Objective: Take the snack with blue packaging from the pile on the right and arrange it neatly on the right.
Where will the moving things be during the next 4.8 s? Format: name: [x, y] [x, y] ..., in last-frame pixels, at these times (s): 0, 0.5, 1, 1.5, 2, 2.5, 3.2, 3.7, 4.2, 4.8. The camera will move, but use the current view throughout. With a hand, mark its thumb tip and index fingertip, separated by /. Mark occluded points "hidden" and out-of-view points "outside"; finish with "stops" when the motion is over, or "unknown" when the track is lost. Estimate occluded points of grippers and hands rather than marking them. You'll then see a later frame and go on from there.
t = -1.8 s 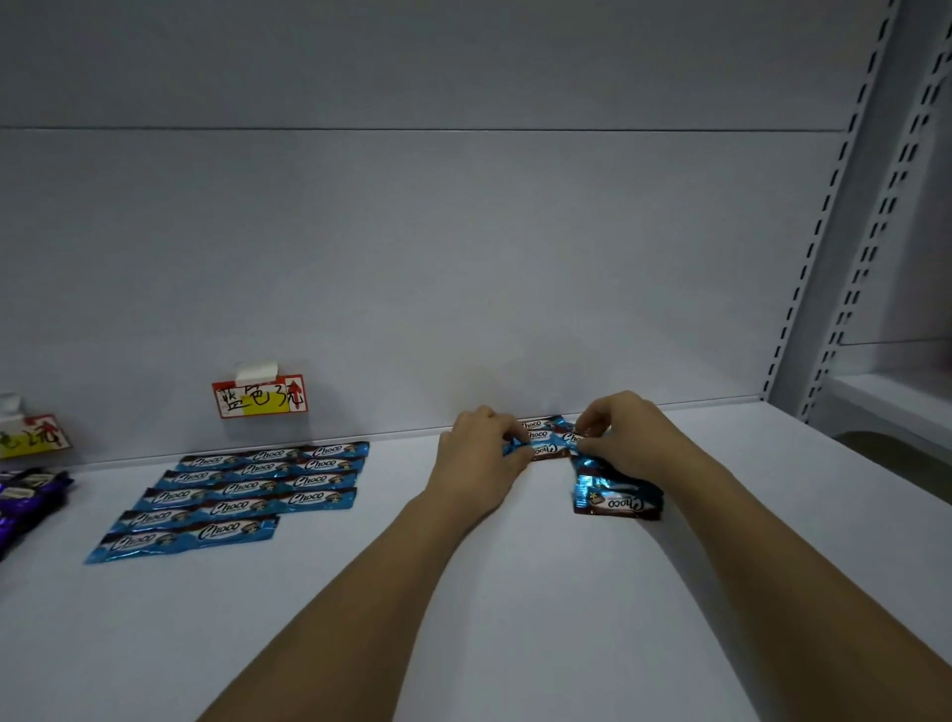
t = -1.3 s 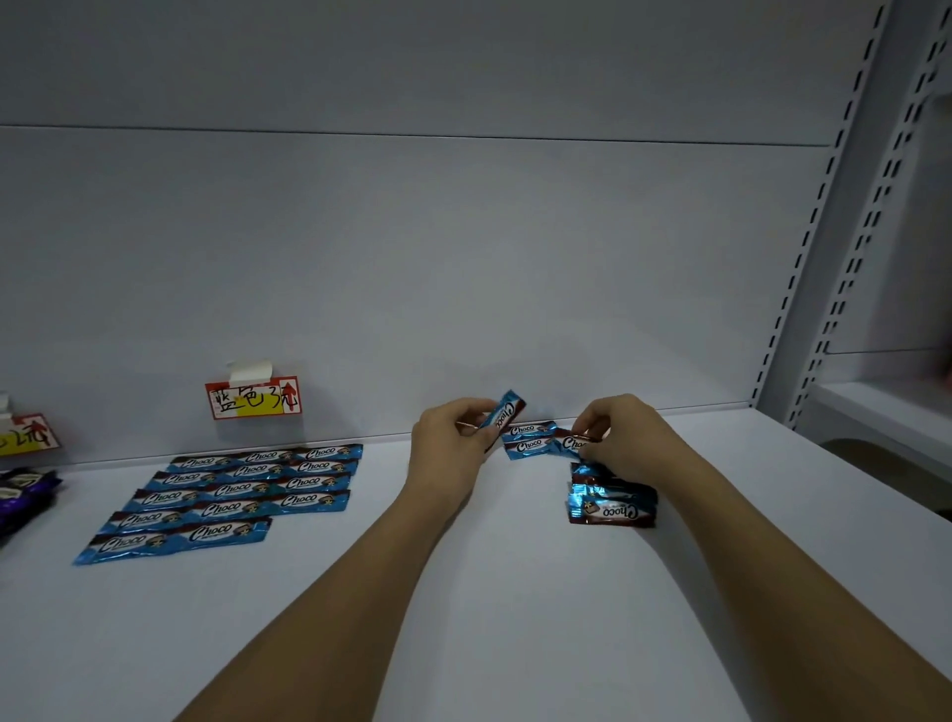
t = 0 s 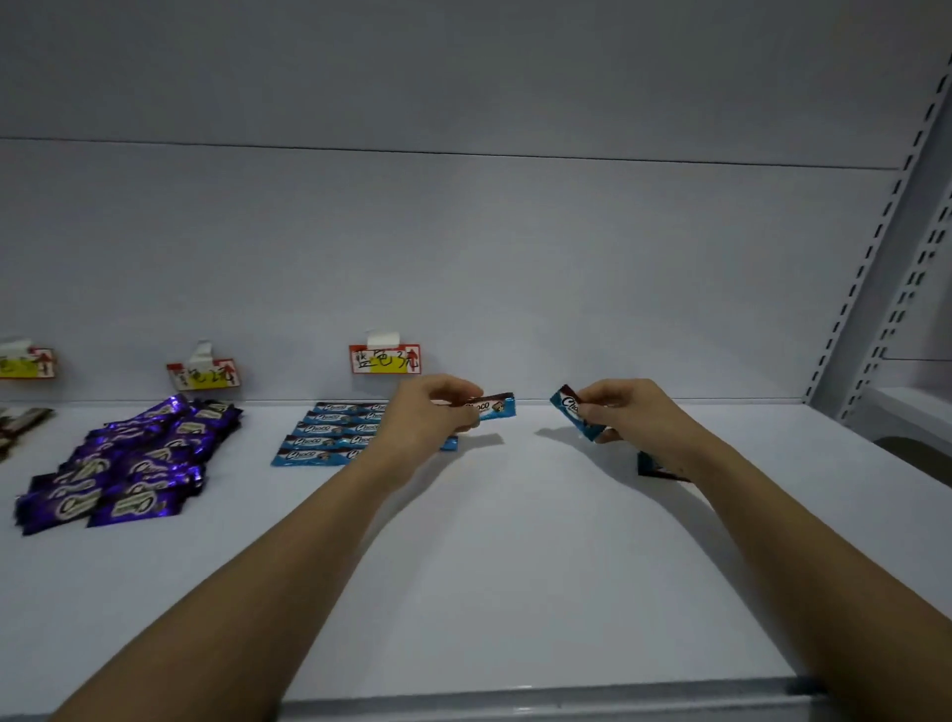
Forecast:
blue Choco snack packet: [488, 406] [326, 499] [305, 493] [291, 479] [296, 476] stops
blue Choco snack packet: [577, 412] [423, 447] [417, 453] [425, 455] stops
blue Choco snack packet: [595, 406] [595, 406] [595, 406] [595, 406] [595, 406] [595, 406] [599, 411] [600, 405] [592, 392] [408, 419]
blue Choco snack packet: hidden [628, 421] [628, 421] [628, 421] [628, 421] [633, 417] [640, 412] [648, 391] [640, 396] [535, 408]
left hand: [477, 413]/[482, 391] [319, 483]/[326, 474] [304, 490]/[318, 474] [286, 475]/[295, 460] [308, 451]/[318, 437] [541, 440]/[548, 422] [589, 414]/[592, 402] [583, 406]/[590, 397] [573, 397]/[586, 386] [402, 415]/[410, 406]
right hand: [579, 409]/[569, 406] [417, 436]/[415, 437] [412, 423]/[407, 428] [324, 519]/[322, 488] [328, 505]/[325, 485] [591, 399]/[576, 398] [646, 414]/[644, 406] [637, 407]/[642, 369] [632, 398]/[634, 385] [537, 409]/[543, 402]

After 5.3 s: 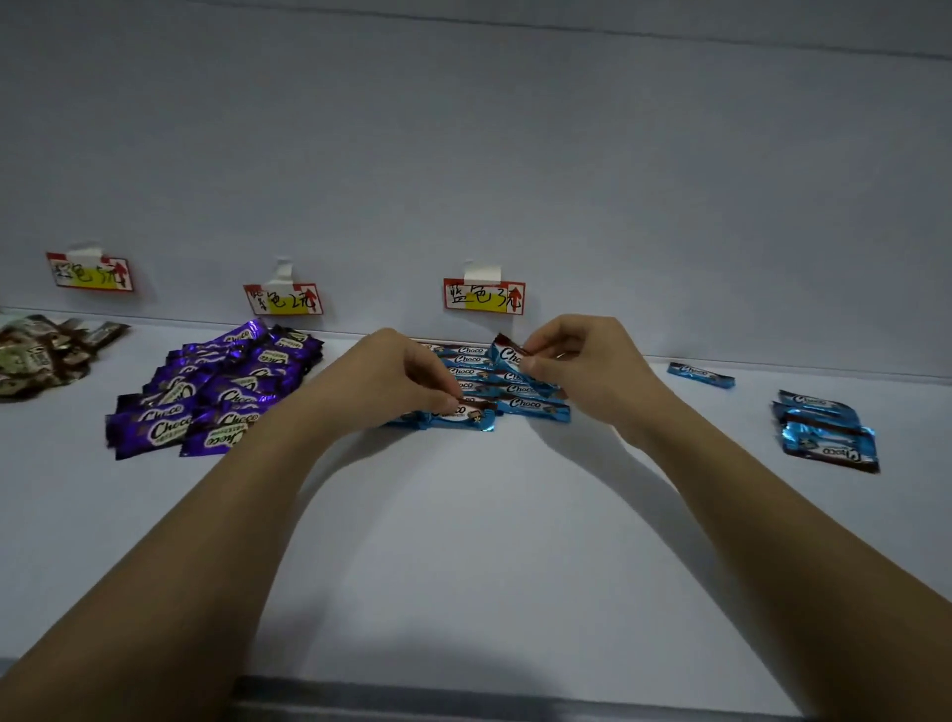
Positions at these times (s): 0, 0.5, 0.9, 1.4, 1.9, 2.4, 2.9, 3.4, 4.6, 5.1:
blue Choco snack packet: [521, 360] [535, 407] [528, 424] [519, 425] stops
blue Choco snack packet: [701, 375] [701, 375] [701, 375] [701, 375] [701, 375] [692, 376] [660, 377] [668, 338] [385, 436] [378, 435]
blue Choco snack packet: [815, 402] [815, 402] [815, 402] [815, 402] [793, 394] [771, 385] [732, 381] [746, 353] [460, 431] [445, 439]
blue Choco snack packet: [830, 453] [830, 453] [830, 453] [830, 453] [830, 453] [751, 411] [758, 435] stops
left hand: [459, 403]/[465, 395] [474, 425]/[481, 411] [470, 423]/[481, 411] [479, 378]/[487, 365] [690, 413]/[693, 382] [686, 383]/[681, 373] [654, 368]/[650, 357] [659, 337]/[669, 324] [378, 429]/[391, 409] [389, 434]/[410, 421]
right hand: [517, 359]/[522, 351] [524, 393]/[525, 391] [518, 414]/[518, 413] [546, 373]/[547, 380] [707, 389]/[716, 365] [701, 407]/[719, 419] [740, 378]/[739, 376] [752, 347]/[746, 339] [474, 414]/[458, 411] [462, 419]/[443, 423]

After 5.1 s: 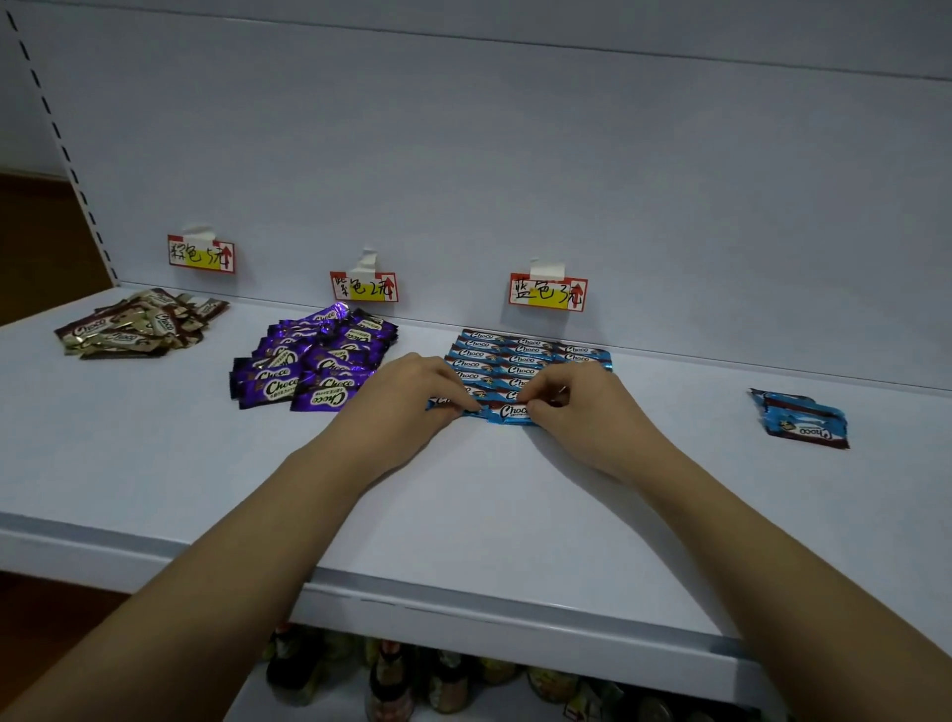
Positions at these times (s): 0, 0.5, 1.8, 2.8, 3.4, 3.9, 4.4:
blue Choco snack packet: [806, 432] [806, 432] [802, 424] [723, 378] [709, 359] [503, 397] [459, 418]
blue Choco snack packet: [787, 399] [787, 399] [787, 399] [767, 393] [759, 383] [604, 417] [581, 415]
left hand: [465, 405]/[482, 396] [466, 407]/[483, 394] [768, 423]/[767, 407] [726, 377]/[740, 364] [714, 367]/[721, 351] [496, 394]/[510, 382] [453, 426]/[464, 393]
right hand: [530, 397]/[514, 399] [528, 394]/[518, 399] [820, 378]/[812, 376] [796, 394]/[806, 388] [781, 386]/[760, 381] [610, 413]/[610, 409] [591, 404]/[581, 399]

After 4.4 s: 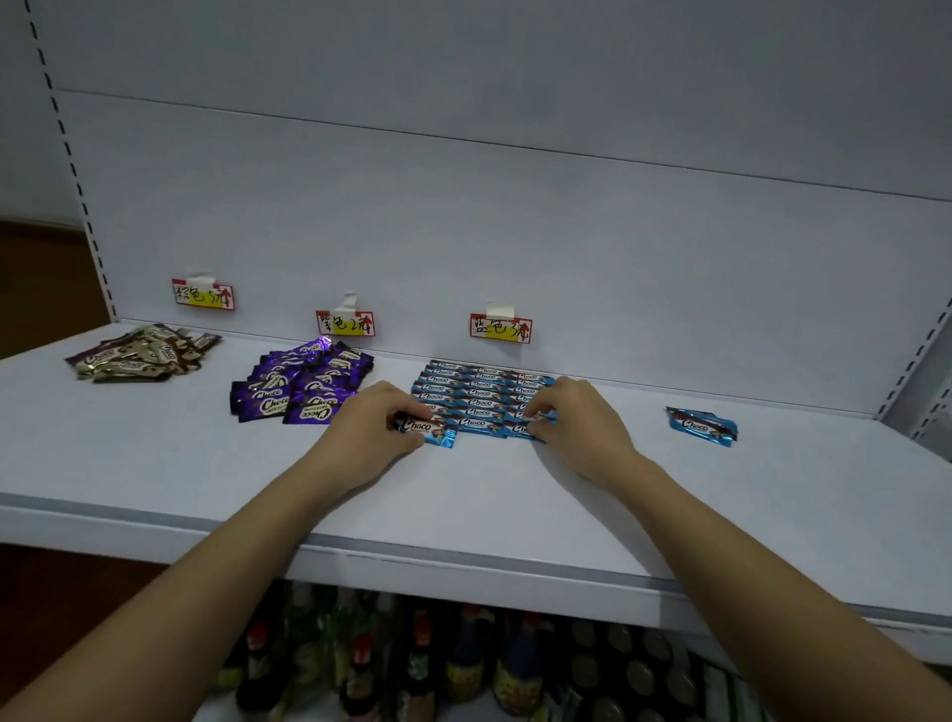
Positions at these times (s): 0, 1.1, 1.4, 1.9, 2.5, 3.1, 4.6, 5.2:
blue Choco snack packet: [702, 430] [702, 430] [703, 429] [704, 426] [676, 396] [601, 378] [478, 438] [478, 438]
blue Choco snack packet: [707, 420] [707, 420] [708, 419] [709, 419] [707, 420] [690, 413] [528, 447] [528, 447]
left hand: [421, 435]/[429, 408] [531, 426]/[533, 403] [631, 418]/[640, 407] [687, 431]/[687, 419] [649, 401]/[661, 394] [576, 379]/[591, 372] [508, 412]/[509, 399] [683, 406]/[692, 397]
right hand: [533, 417]/[526, 414] [537, 451]/[526, 459] [685, 404]/[675, 409] [721, 419]/[704, 415] [703, 430]/[704, 426] [692, 413]/[690, 414] [536, 402]/[532, 408] [733, 402]/[721, 401]

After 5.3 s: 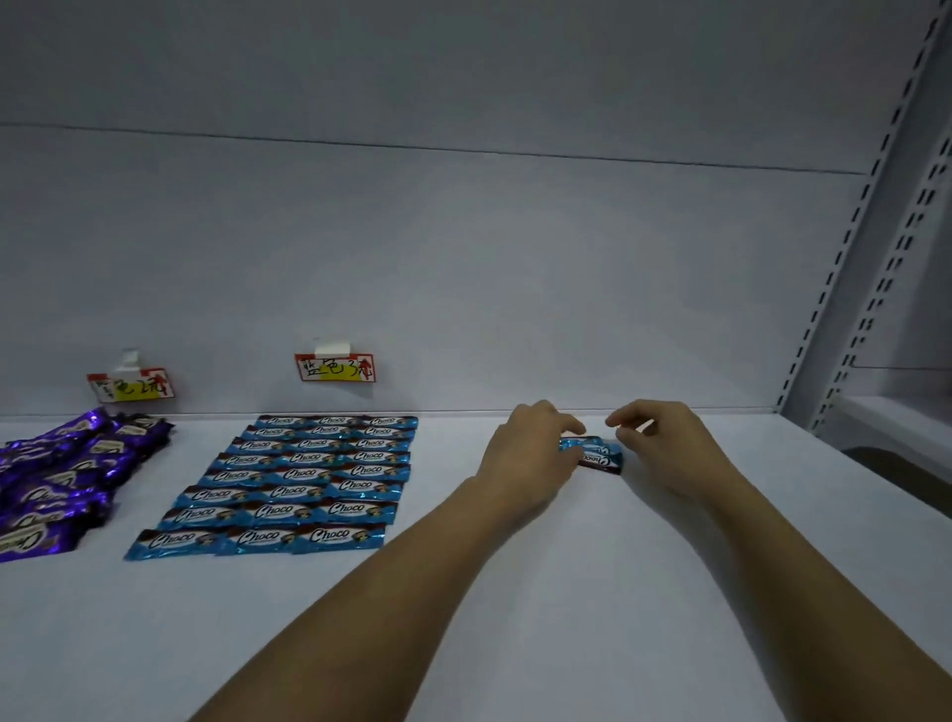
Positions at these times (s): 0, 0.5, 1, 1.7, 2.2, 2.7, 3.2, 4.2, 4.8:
blue Choco snack packet: [593, 459] [589, 468] [560, 431] [290, 480] [165, 571] [147, 571] [152, 570] [161, 569] [161, 569]
blue Choco snack packet: [588, 442] [592, 450] [619, 416] [438, 455] [259, 533] [225, 569] [241, 571] stops
blue Choco snack packet: hidden hidden [584, 444] [584, 444] [584, 444] [584, 444] [584, 444] [558, 432] [356, 515]
left hand: [580, 440]/[584, 424] [583, 455]/[580, 447] [552, 440]/[556, 431] [290, 481]/[293, 459] [166, 557]/[180, 528] [173, 572]/[194, 546] [319, 475]/[327, 453] [512, 437]/[503, 413] [232, 552]/[253, 500]
right hand: [628, 431]/[611, 431] [600, 452]/[588, 445] [617, 427]/[617, 423] [430, 457]/[435, 445] [249, 528]/[242, 518] [227, 562]/[235, 553] [382, 445]/[378, 451] [560, 428]/[560, 424] [353, 503]/[346, 501]

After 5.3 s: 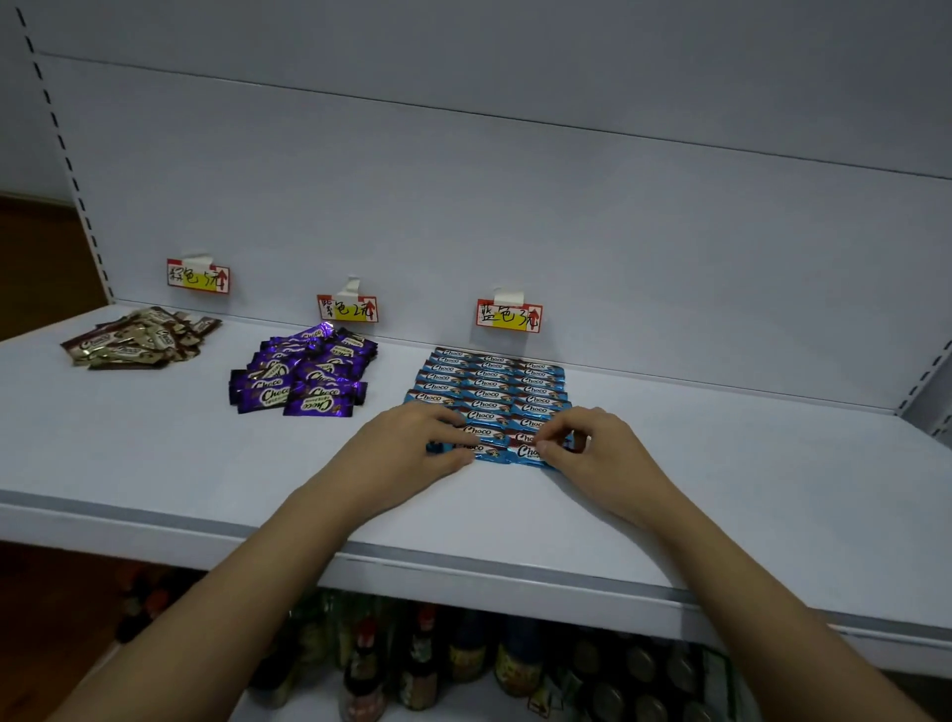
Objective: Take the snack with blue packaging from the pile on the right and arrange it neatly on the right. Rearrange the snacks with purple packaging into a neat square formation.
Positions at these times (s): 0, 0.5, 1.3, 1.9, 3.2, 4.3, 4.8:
bunch of purple Choco packets: [303, 371] [303, 371] [333, 374] [321, 360] [317, 358] [175, 416] [175, 416]
purple Choco snack packet: hidden hidden hidden hidden hidden [230, 331] [274, 341]
left hand: [470, 449]/[480, 431] [471, 447]/[482, 431] [350, 376]/[336, 329] [328, 397]/[316, 322] [320, 387]/[331, 330] [201, 307]/[223, 300] [228, 355]/[236, 354]
right hand: [538, 441]/[535, 445] [539, 429]/[534, 434] [361, 377]/[368, 359] [309, 342]/[345, 329] [319, 330]/[330, 334] [301, 335]/[301, 332] [299, 352]/[308, 340]

